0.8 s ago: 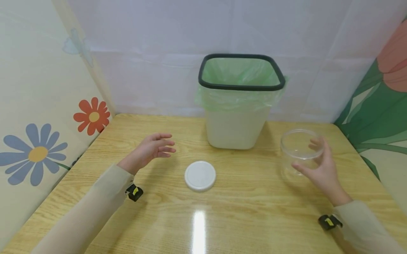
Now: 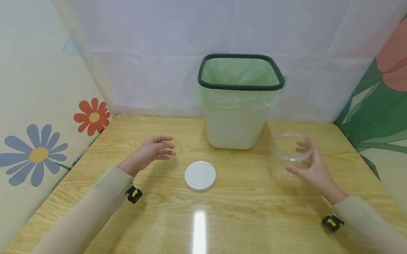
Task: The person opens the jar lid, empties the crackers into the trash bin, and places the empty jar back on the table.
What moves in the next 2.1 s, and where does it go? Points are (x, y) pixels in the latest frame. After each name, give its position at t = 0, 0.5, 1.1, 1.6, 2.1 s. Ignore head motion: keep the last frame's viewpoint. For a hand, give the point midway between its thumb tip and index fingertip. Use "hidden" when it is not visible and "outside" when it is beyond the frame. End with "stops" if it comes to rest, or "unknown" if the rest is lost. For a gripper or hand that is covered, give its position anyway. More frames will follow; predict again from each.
clear plastic jar: (291, 158) (282, 162) (275, 165) (271, 167) (269, 168)
right hand: (289, 152) (281, 156) (274, 160) (270, 162) (266, 166)

